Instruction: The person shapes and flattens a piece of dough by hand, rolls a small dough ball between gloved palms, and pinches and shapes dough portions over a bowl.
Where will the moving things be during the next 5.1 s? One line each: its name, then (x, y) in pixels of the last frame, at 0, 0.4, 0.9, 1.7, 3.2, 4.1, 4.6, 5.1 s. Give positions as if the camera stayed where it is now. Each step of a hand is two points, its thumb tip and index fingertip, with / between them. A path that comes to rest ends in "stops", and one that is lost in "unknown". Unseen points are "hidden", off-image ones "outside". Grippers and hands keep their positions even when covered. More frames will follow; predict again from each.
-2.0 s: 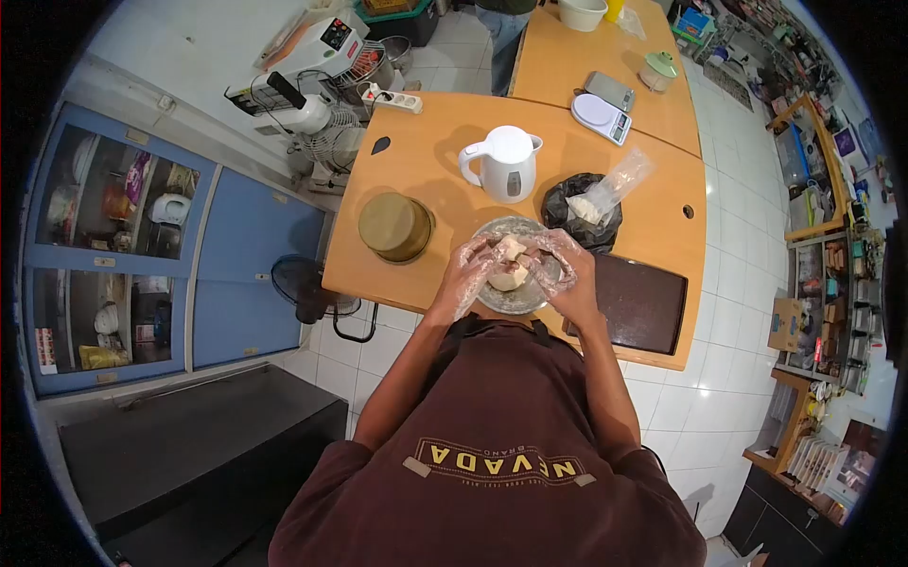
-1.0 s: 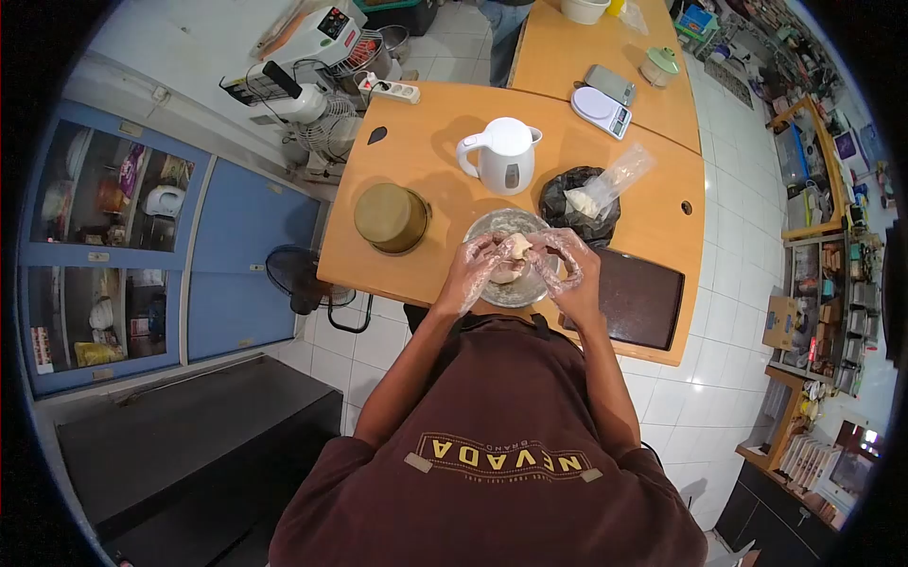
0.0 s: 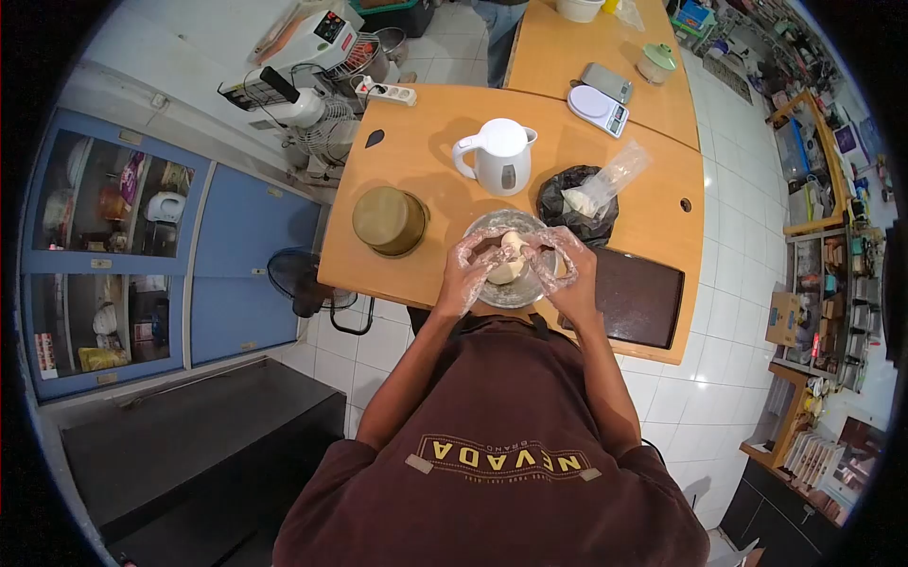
small dough ball: (511, 242) (512, 245) (510, 246) (510, 264) (510, 253) (511, 248) (512, 255) (512, 258)

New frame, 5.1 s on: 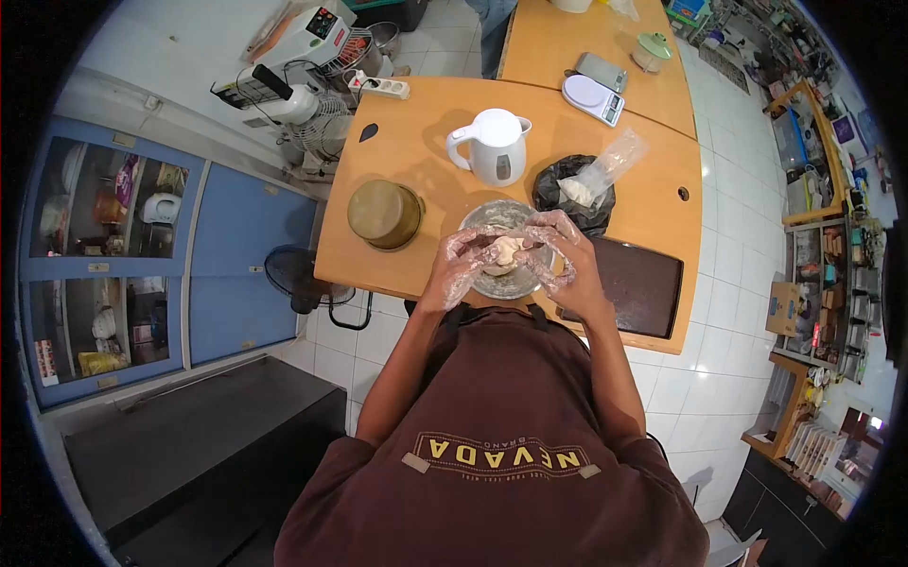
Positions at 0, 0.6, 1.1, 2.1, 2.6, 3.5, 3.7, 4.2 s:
left hand: (494, 251)/(501, 234) (495, 256)/(503, 234) (503, 259)/(500, 227) (499, 251)/(504, 232) (496, 251)/(502, 232) (486, 236)/(501, 227) (490, 234)/(506, 233) (493, 227)/(514, 239)

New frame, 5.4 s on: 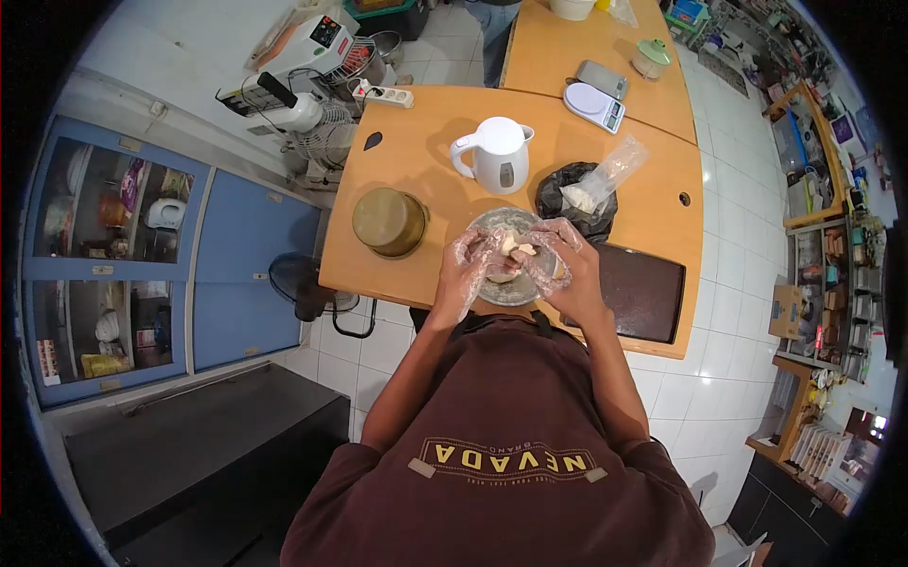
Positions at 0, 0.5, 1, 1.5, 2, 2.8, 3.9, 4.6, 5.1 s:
small dough ball: (508, 245) (502, 244) (501, 243) (503, 252) (500, 244) (511, 238) (501, 251) (515, 245) (420, 206)
left hand: (496, 239)/(503, 239) (487, 240)/(497, 237) (487, 242)/(495, 238) (489, 246)/(495, 239) (491, 249)/(499, 229) (504, 253)/(500, 211) (417, 205)/(494, 157) (459, 239)/(499, 140) (353, 197)/(406, 114)
right hand: (525, 261)/(528, 239) (529, 251)/(528, 233) (520, 254)/(523, 232) (523, 255)/(524, 239) (520, 251)/(519, 235) (518, 249)/(520, 224) (497, 219)/(502, 158) (579, 217)/(537, 139) (470, 184)/(443, 124)

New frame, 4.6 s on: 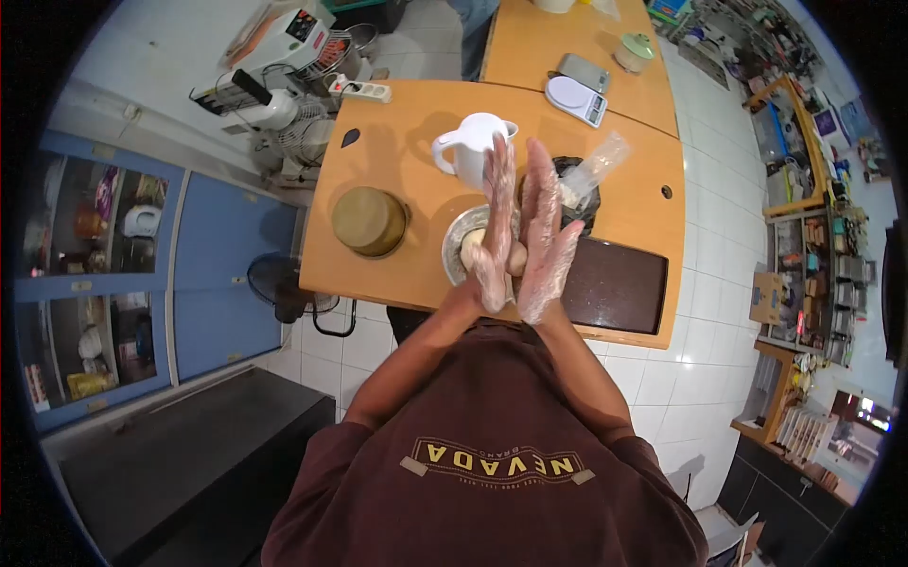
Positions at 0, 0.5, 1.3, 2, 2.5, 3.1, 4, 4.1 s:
small dough ball: (516, 258) (415, 218) (357, 193) (348, 233) (331, 239) (321, 238) (322, 239) (313, 243)
left hand: (462, 257)/(494, 145) (344, 210)/(395, 116) (303, 163)/(384, 101) (301, 199)/(384, 152) (282, 205)/(369, 142) (287, 209)/(359, 147) (268, 219)/(340, 133) unknown
right hand: (584, 233)/(535, 146) (471, 197)/(435, 128) (394, 159)/(405, 104) (367, 209)/(398, 142) (357, 222)/(378, 154) (326, 214)/(352, 148) (336, 232)/(363, 160) (338, 235)/(364, 145)

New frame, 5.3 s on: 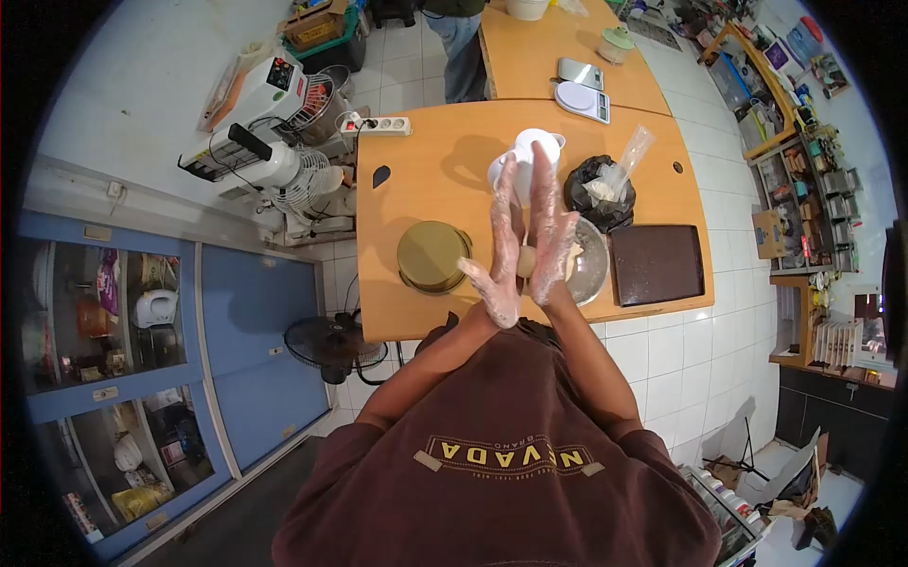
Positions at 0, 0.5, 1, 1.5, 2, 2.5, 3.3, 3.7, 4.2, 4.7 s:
small dough ball: (526, 261) (524, 264) (525, 271) (529, 270) (533, 271) (535, 274) (543, 279) (547, 268) (533, 262) (517, 254)
left hand: (448, 273)/(503, 167) (443, 250)/(499, 159) (438, 271)/(496, 154) (457, 251)/(499, 154) (476, 253)/(515, 166) (469, 275)/(520, 180) (462, 286)/(526, 187) (470, 281)/(533, 187) (458, 255)/(515, 176) (446, 210)/(503, 151)

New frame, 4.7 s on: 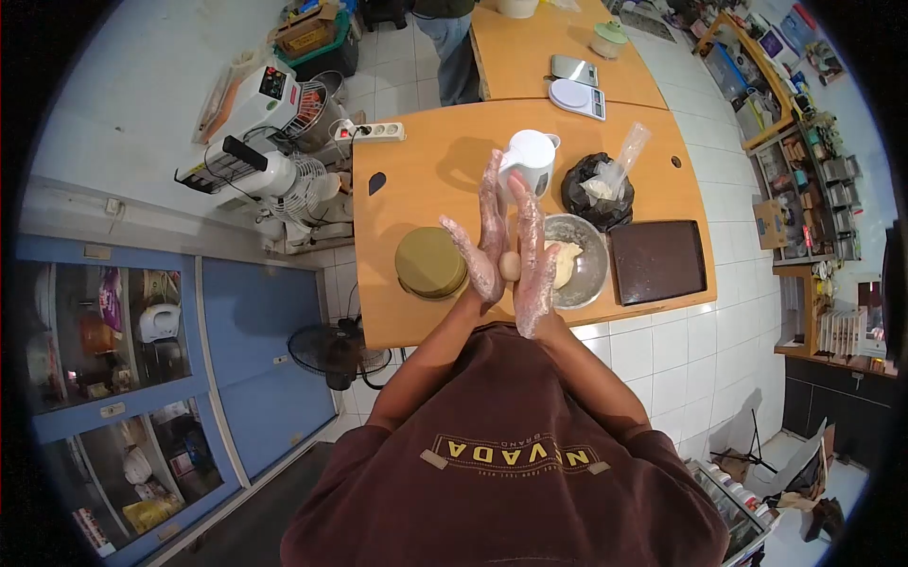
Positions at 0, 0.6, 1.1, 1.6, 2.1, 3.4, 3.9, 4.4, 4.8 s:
left hand: (435, 225)/(493, 159) (439, 216)/(498, 157) (411, 221)/(473, 151) (426, 226)/(495, 163) (430, 225)/(494, 160) (436, 243)/(505, 177) (446, 210)/(485, 159) (423, 240)/(499, 166) (449, 229)/(503, 179)
right hand: (563, 242)/(522, 177) (558, 249)/(526, 182) (535, 254)/(514, 185) (549, 247)/(527, 174) (545, 241)/(526, 171) (563, 241)/(544, 165) (526, 272)/(510, 202) (543, 227)/(530, 163) (564, 248)/(519, 179)

